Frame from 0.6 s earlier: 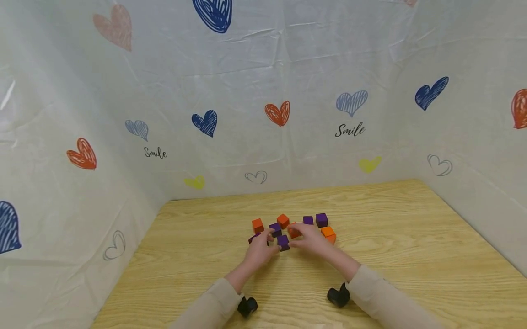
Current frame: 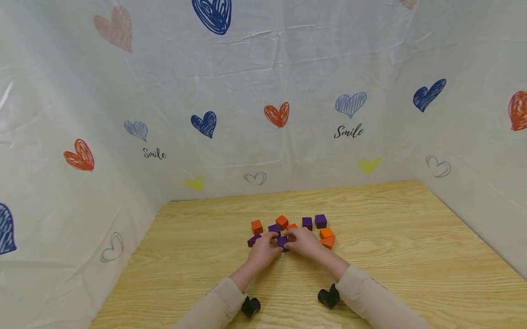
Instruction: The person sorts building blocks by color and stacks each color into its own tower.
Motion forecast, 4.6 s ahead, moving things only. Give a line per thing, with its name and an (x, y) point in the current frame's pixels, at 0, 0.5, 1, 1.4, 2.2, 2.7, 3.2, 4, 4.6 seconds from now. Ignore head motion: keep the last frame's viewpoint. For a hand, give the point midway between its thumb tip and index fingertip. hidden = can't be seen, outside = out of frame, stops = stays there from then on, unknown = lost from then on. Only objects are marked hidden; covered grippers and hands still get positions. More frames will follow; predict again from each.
purple cube block: (282, 244) (284, 244) (287, 249) (289, 255) (290, 264) stops
left hand: (278, 245) (280, 247) (283, 251) (285, 258) (286, 267) stops
right hand: (281, 243) (283, 245) (287, 250) (289, 257) (291, 267) (291, 268) (294, 260) (306, 224) (307, 228)

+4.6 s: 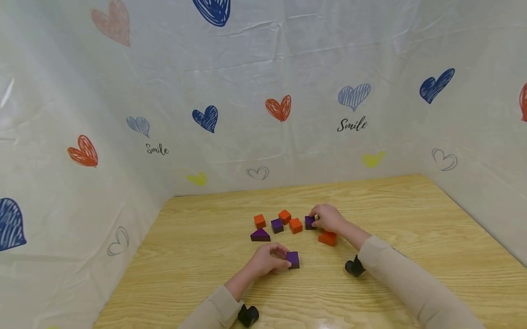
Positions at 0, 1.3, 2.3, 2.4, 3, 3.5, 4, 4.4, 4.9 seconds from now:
purple cube block: (310, 222) (308, 242) (306, 255) stops
right hand: (309, 223) (307, 243) (305, 256) (305, 257) (305, 258) (305, 257) (305, 258) (305, 258) (306, 253)

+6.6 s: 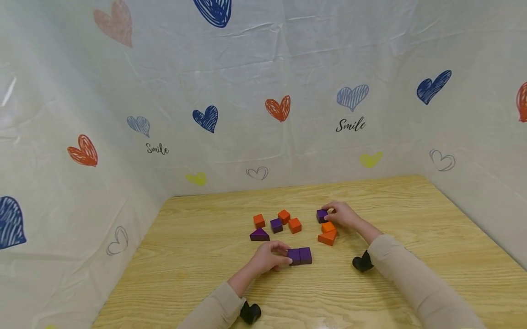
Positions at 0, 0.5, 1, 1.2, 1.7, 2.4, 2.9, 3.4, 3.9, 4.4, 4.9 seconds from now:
purple cube block: (322, 216) (322, 214) (319, 214) (317, 218) (312, 227) (303, 240) (298, 246) (302, 247) stops
right hand: (323, 214) (321, 213) (319, 214) (317, 217) (312, 227) (303, 241) (297, 248) (301, 248) (304, 251) (305, 251) (307, 258)

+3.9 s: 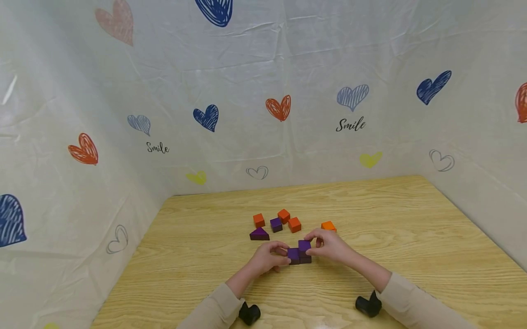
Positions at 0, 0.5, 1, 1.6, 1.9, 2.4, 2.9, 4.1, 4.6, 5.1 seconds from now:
purple cube block: (277, 225) (277, 225) (277, 225) (277, 225) (277, 225) (277, 224) (278, 225) (280, 225) (284, 234) (290, 243)
left hand: (289, 257) (289, 258) (289, 257) (273, 225) (270, 220) (273, 224) (272, 228) (275, 228) (281, 237) (286, 247)

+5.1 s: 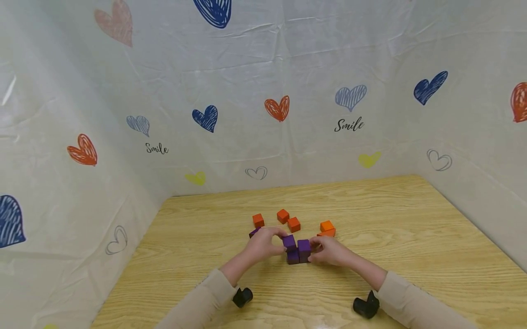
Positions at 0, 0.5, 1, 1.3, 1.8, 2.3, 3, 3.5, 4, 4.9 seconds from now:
purple triangular block: (254, 233) (254, 233) (254, 233) (254, 233) (254, 233) (254, 233) (254, 233) (254, 233) (264, 234) (268, 233)
left hand: (285, 246) (288, 249) (289, 251) (289, 251) (289, 252) (289, 253) (289, 252) (262, 227) (256, 233) (262, 238)

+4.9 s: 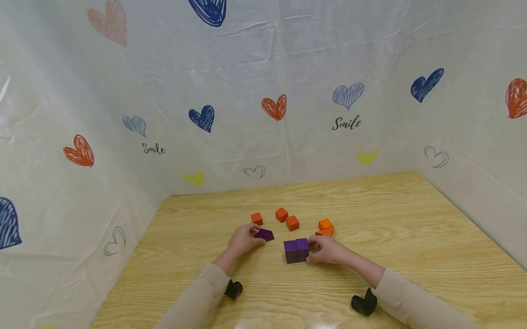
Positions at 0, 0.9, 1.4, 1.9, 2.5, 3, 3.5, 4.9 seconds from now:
purple triangular block: (264, 235) (274, 228) (287, 229) (295, 238) stops
left hand: (260, 237) (270, 230) (283, 233) (293, 241) (295, 245) (295, 245) (295, 245) (276, 219)
right hand: (304, 257) (304, 256) (303, 256) (302, 255) (303, 256) (303, 257) (303, 257) (301, 216)

